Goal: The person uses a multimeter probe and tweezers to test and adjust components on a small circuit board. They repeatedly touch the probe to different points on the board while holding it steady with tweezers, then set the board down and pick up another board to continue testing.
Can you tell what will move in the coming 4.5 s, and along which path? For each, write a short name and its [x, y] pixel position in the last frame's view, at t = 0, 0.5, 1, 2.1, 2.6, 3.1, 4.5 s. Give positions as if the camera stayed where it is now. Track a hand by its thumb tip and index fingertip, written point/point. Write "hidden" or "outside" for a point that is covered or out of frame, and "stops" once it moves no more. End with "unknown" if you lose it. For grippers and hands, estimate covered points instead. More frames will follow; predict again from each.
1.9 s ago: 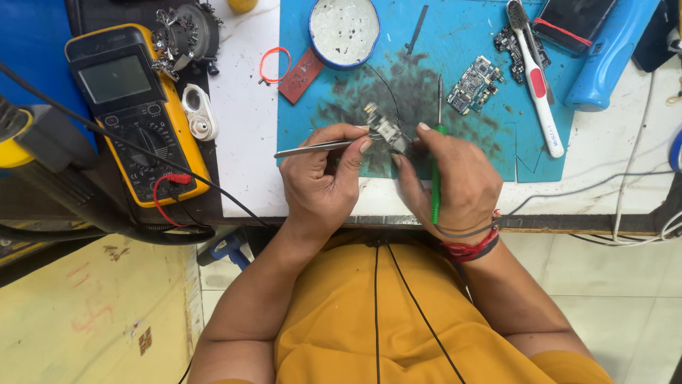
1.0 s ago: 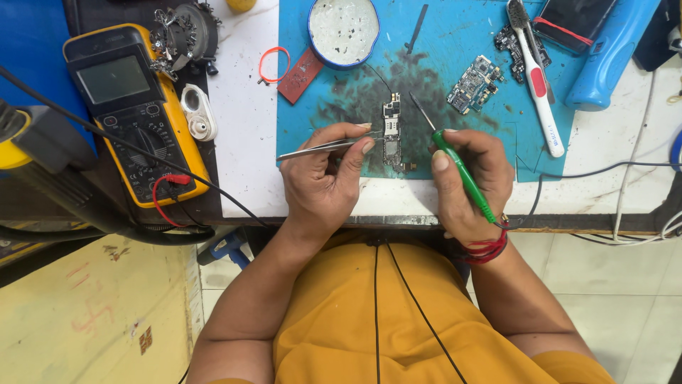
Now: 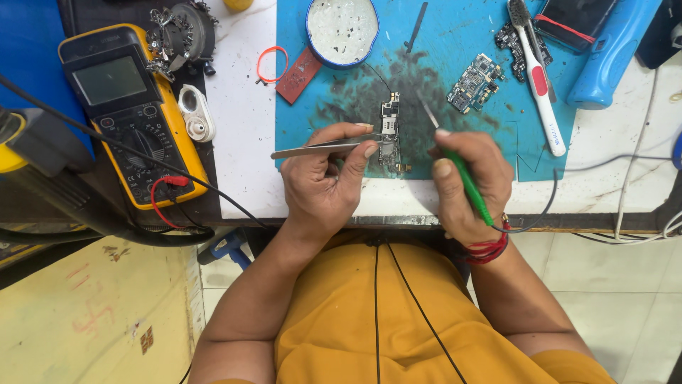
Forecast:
green soldering iron: [457, 165] [479, 166] [471, 168] [463, 169] stops
right hand: [440, 161]/[446, 140] [458, 152]/[468, 141] [447, 153]/[450, 148] [430, 154]/[438, 151] stops

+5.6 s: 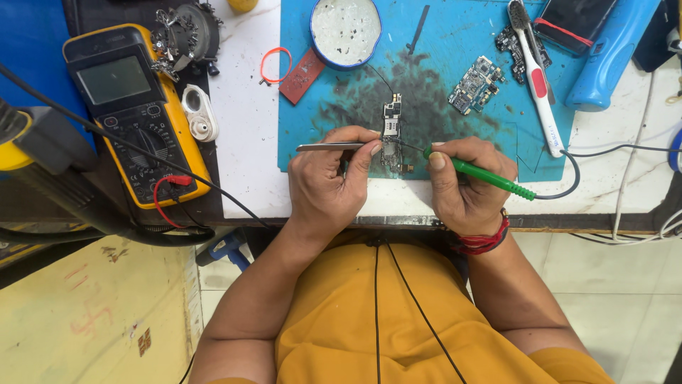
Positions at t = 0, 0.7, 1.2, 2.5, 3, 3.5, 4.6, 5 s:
metal tweezers: [341, 146] [342, 145] [341, 146] [334, 158] [288, 177] [293, 174] [322, 126] [329, 125]
green soldering iron: [467, 169] [467, 168] [467, 169] hidden [465, 85] [422, 126] [479, 129] [475, 126]
long narrow circuit board: [392, 133] [392, 133] [392, 133] [392, 133] [392, 133] [386, 131] [392, 118] [396, 120]
left hand: [374, 141]/[370, 137] [374, 140]/[370, 136] [375, 141]/[371, 136] [371, 160]/[362, 150] [325, 166]/[322, 152] [331, 164]/[320, 151] [364, 114]/[362, 107] [366, 113]/[362, 109]

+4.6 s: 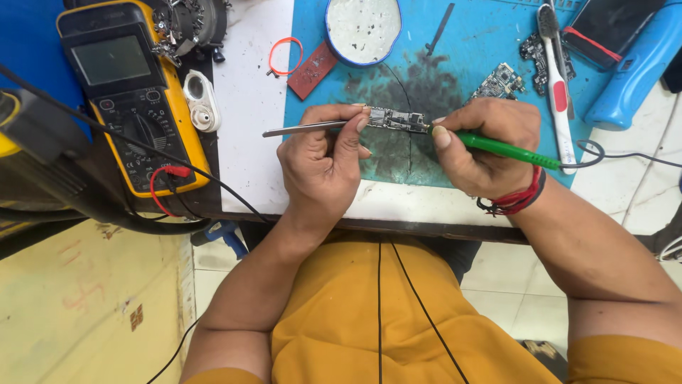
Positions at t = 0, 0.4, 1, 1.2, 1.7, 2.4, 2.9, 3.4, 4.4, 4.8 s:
green soldering iron: [480, 142] [475, 139] [476, 139] [477, 139] [476, 141] [475, 141] [473, 141] [470, 143] [453, 88] [432, 118]
right hand: [439, 127]/[450, 129] [439, 123]/[448, 126] [438, 124]/[449, 127] [438, 125]/[449, 127] [438, 126]/[449, 128] [437, 126]/[448, 127] [438, 126]/[447, 129] [439, 128]/[448, 130] [420, 109]/[435, 72] [421, 123]/[409, 104]

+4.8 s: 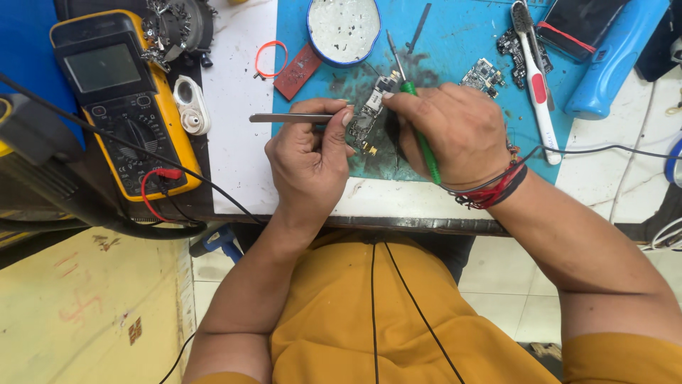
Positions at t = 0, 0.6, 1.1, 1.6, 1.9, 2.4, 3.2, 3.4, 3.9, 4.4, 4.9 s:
metal tweezers: [303, 118] [300, 117] [291, 111] [300, 115] [301, 116] [301, 116] [307, 117] stops
green soldering iron: [413, 110] [415, 113] [455, 130] [446, 140] [445, 141] [444, 140] [452, 133] [451, 133] [450, 133] [449, 134] [450, 147]
left hand: [346, 111]/[342, 104] [345, 108]/[339, 101] [333, 106]/[329, 98] [341, 109]/[337, 102] [342, 109]/[338, 102] [342, 109]/[338, 102] [347, 110]/[343, 106] stops
right hand: [404, 116]/[390, 97] [399, 119]/[389, 95] [422, 117]/[418, 93] [419, 129]/[436, 130] [418, 129]/[434, 129] [416, 129]/[433, 129] [424, 120]/[442, 124] [423, 121]/[440, 124] [422, 121]/[439, 124] [419, 122]/[437, 124] [424, 138]/[440, 138]

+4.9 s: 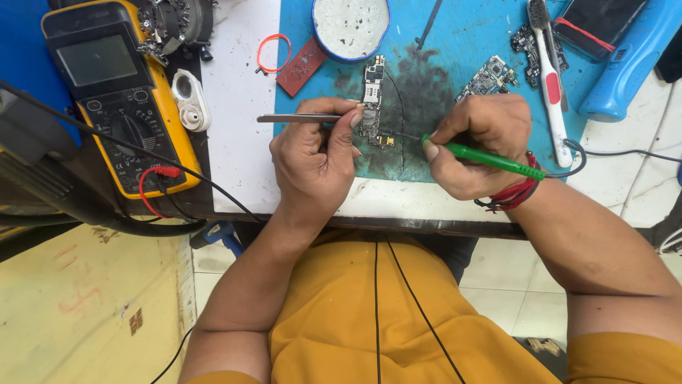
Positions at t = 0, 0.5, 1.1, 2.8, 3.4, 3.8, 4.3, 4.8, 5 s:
metal tweezers: [313, 117] [313, 118] [313, 118] [317, 209] [317, 130] [348, 136] [348, 140] stops
green soldering iron: [460, 150] [458, 149] [479, 150] hidden [430, 129] [491, 171] [491, 174] [482, 172] [479, 170]
long narrow circuit board: [372, 100] [372, 100] [372, 100] [372, 100] [384, 98] stops
left hand: [356, 110]/[352, 105] [355, 111]/[351, 106] [356, 112]/[351, 106] [353, 185]/[349, 171] [367, 127]/[359, 105] [387, 132]/[386, 119] stops
right hand: [434, 139]/[451, 141] [431, 139]/[447, 139] [439, 126]/[450, 124] unknown

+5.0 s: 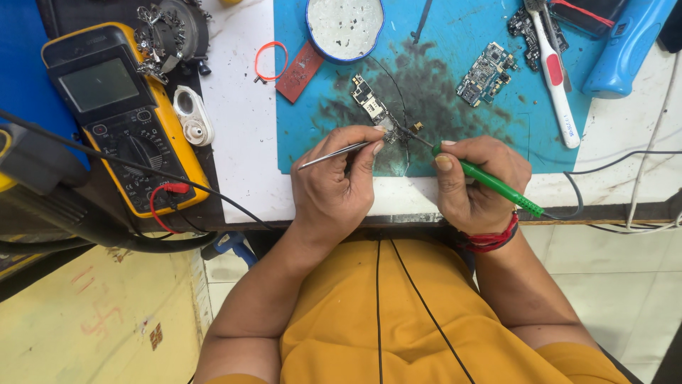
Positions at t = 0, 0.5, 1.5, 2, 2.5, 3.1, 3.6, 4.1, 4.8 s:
metal tweezers: [341, 153] [342, 153] [293, 110] [284, 43] [280, 50] [317, 135] [337, 141] [329, 140] [331, 137]
green soldering iron: [470, 171] [470, 171] [501, 160] [497, 161] [497, 160] [476, 165] [475, 167] [474, 165] [467, 167]
left hand: [377, 141]/[377, 131] [378, 141]/[376, 134] [348, 101]/[347, 85] [323, 31]/[321, 19] [319, 30]/[318, 22] [361, 126]/[360, 115] [376, 133]/[374, 125] [371, 132]/[369, 124] [369, 130]/[368, 125]
right hand: [438, 152]/[454, 150] [437, 153]/[453, 151] [478, 135]/[479, 132] [474, 141]/[480, 130] [473, 140]/[481, 128] [452, 147]/[464, 137] [446, 146]/[456, 142] [444, 144]/[453, 141] [439, 147]/[448, 145]

